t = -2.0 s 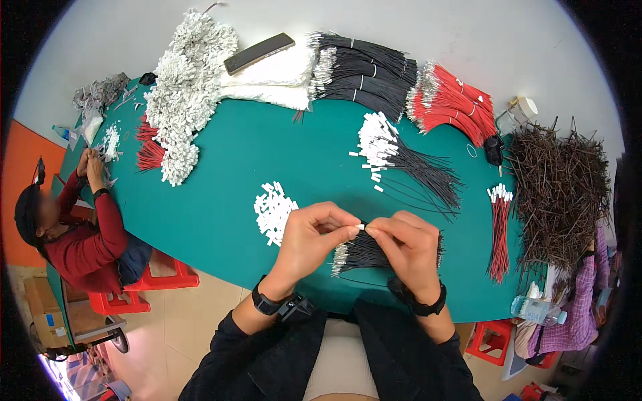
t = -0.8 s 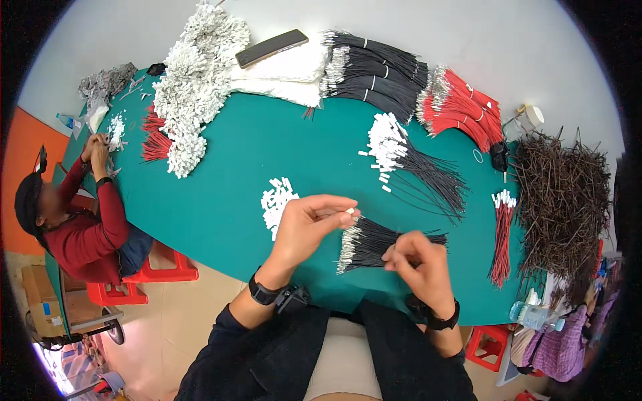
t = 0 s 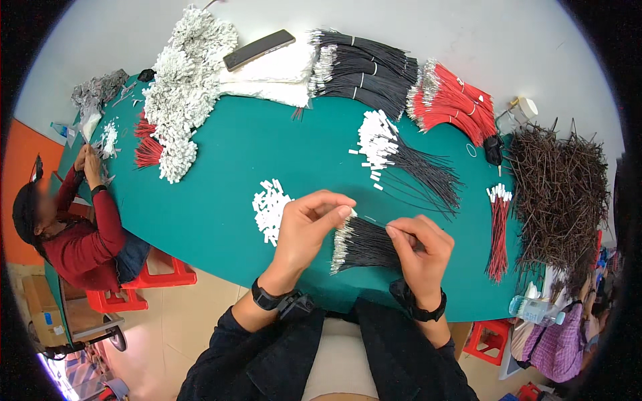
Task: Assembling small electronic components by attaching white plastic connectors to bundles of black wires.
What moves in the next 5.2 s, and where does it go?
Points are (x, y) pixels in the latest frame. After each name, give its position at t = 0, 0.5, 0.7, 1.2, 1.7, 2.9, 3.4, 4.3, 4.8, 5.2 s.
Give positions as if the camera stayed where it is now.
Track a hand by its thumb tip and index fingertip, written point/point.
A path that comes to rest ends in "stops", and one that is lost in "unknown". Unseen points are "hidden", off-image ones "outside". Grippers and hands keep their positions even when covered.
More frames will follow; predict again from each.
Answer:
small white plastic connector: (352, 213) (357, 215) (357, 217) (360, 227) (356, 226) (356, 234) hidden hidden hidden hidden
thin black wire with metal terminal: (406, 235) (407, 232) (406, 233) (406, 232) (401, 242) (397, 247) hidden hidden hidden hidden
left hand: (346, 207)/(351, 203) (346, 209)/(350, 209) (346, 211)/(350, 210) (351, 224)/(355, 221) (350, 228)/(349, 220) (350, 232)/(349, 227) (292, 220)/(295, 209) (328, 212)/(348, 219) (337, 225)/(341, 211) (341, 217)/(344, 202)
right hand: (389, 227)/(392, 222) (387, 225)/(390, 222) (385, 225)/(388, 222) (384, 228)/(387, 225) (376, 234)/(378, 229) (372, 238)/(372, 233) (372, 243)/(375, 236) (372, 236)/(374, 227) (375, 233)/(377, 225) (378, 230)/(379, 224)

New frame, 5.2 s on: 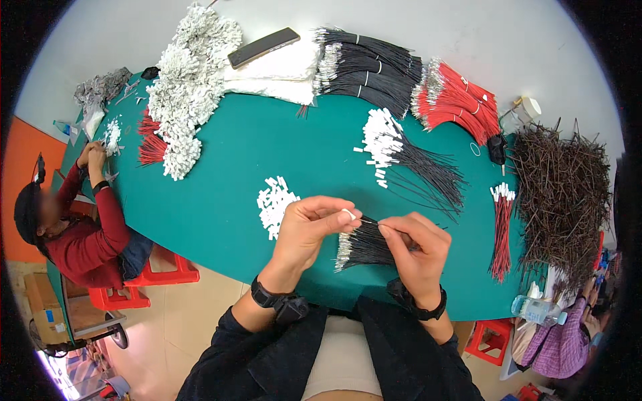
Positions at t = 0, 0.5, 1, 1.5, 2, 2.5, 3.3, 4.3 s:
small white plastic connector: (349, 214) (354, 213) (358, 219) (359, 222) (368, 201) (376, 186) stops
thin black wire with metal terminal: (403, 234) (404, 229) (403, 229) (399, 237) (411, 212) hidden hidden hidden
small white plastic connector: hidden hidden hidden hidden hidden hidden (339, 213) (356, 217)
left hand: (346, 215)/(349, 200) (344, 209)/(348, 206) (350, 216)/(350, 211) (352, 220)/(351, 217) (343, 204)/(340, 198) (298, 204)/(296, 192) (324, 206)/(346, 209) (346, 212)/(355, 210)
right hand: (383, 227)/(384, 221) (386, 224)/(387, 220) (379, 225)/(380, 221) (374, 226)/(376, 223) (387, 209)/(390, 202) (374, 240)/(377, 236) (383, 233)/(387, 226) (384, 227)/(387, 223)

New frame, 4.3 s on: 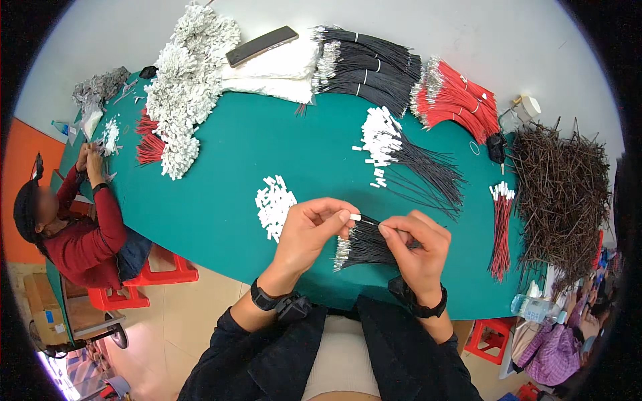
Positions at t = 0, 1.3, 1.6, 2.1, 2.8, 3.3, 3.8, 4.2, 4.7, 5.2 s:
small white plastic connector: (355, 217) (357, 221) (356, 220) (358, 225) (357, 222) (359, 225) (370, 184) stops
small white plastic connector: hidden hidden hidden hidden hidden hidden hidden hidden (290, 198) (343, 202)
thin black wire with metal terminal: hidden hidden hidden hidden hidden hidden hidden hidden (390, 241) (406, 232)
left hand: (345, 212)/(354, 209) (348, 219)/(352, 216) (348, 218)/(351, 215) (351, 223)/(353, 220) (350, 220)/(353, 219) (352, 222)/(355, 220) (296, 183)/(294, 171) (294, 197)/(289, 189) (292, 204)/(289, 193) (340, 208)/(338, 197)
right hand: (383, 226)/(387, 223) (380, 227)/(384, 224) (381, 228)/(384, 226) (382, 227)/(385, 224) (375, 227)/(377, 223) (370, 228)/(374, 226) (389, 216)/(393, 207) (372, 239)/(376, 234) (373, 235)/(376, 233) (384, 225)/(385, 221)

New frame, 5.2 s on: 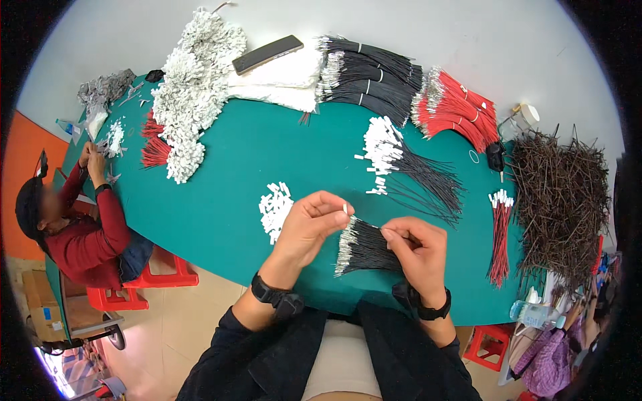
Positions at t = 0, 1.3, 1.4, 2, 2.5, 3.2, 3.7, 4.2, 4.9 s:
small white plastic connector: (345, 209) (361, 218) (360, 218) (356, 216) (353, 210) (359, 221) (361, 226) (362, 230) hidden
left hand: (342, 214)/(340, 204) (350, 213)/(351, 214) (350, 214)/(350, 215) (354, 218)/(363, 209) (347, 212)/(352, 205) (351, 217)/(351, 217) (353, 224)/(353, 224) (355, 227)/(354, 226) (301, 217)/(300, 209)

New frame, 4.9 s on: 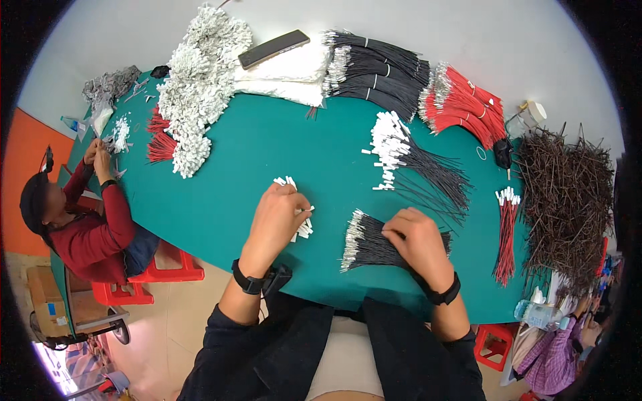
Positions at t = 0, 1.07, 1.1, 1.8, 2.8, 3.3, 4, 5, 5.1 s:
small white plastic connector: hidden (364, 211) (364, 211) (365, 215) (370, 224) (370, 215) hidden hidden hidden
left hand: (307, 212)/(306, 204) (357, 206)/(361, 198) (356, 206)/(361, 199) (357, 213)/(360, 206) (364, 224)/(366, 219) (359, 211)/(360, 207) (308, 225)/(305, 216) (353, 215)/(357, 208) (355, 215)/(359, 208)
right hand: (388, 232)/(392, 225) (394, 227)/(397, 222) (394, 227)/(397, 222) (394, 226)/(398, 223) (387, 229)/(390, 223) (391, 219)/(393, 212) (378, 241)/(381, 238) (389, 231)/(390, 224) (390, 231)/(392, 224)

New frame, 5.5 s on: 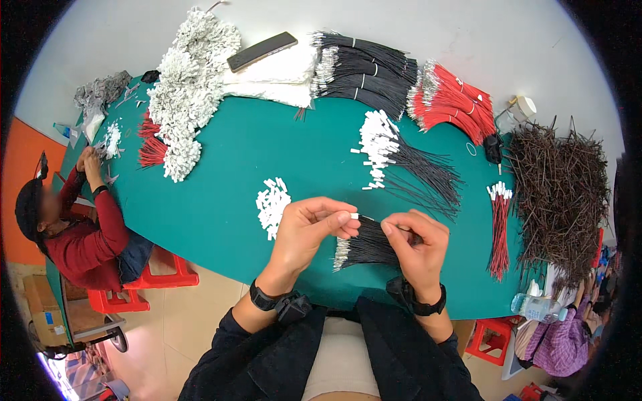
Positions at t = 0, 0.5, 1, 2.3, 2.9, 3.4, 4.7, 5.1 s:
small white plastic connector: hidden hidden hidden hidden hidden (347, 204) (352, 212) (358, 217)
left hand: (344, 212)/(352, 208) (345, 212)/(353, 211) (348, 219)/(351, 214) (301, 189)/(298, 182) (292, 189)/(286, 185) (340, 202)/(343, 195) (349, 214)/(350, 205) (351, 221)/(354, 212)
right hand: (384, 224)/(386, 220) (379, 224)/(381, 222) (375, 226)/(377, 222) (398, 196)/(403, 188) (372, 236)/(376, 233) (383, 232)/(386, 227) (383, 222)/(386, 216) (379, 224)/(381, 218)

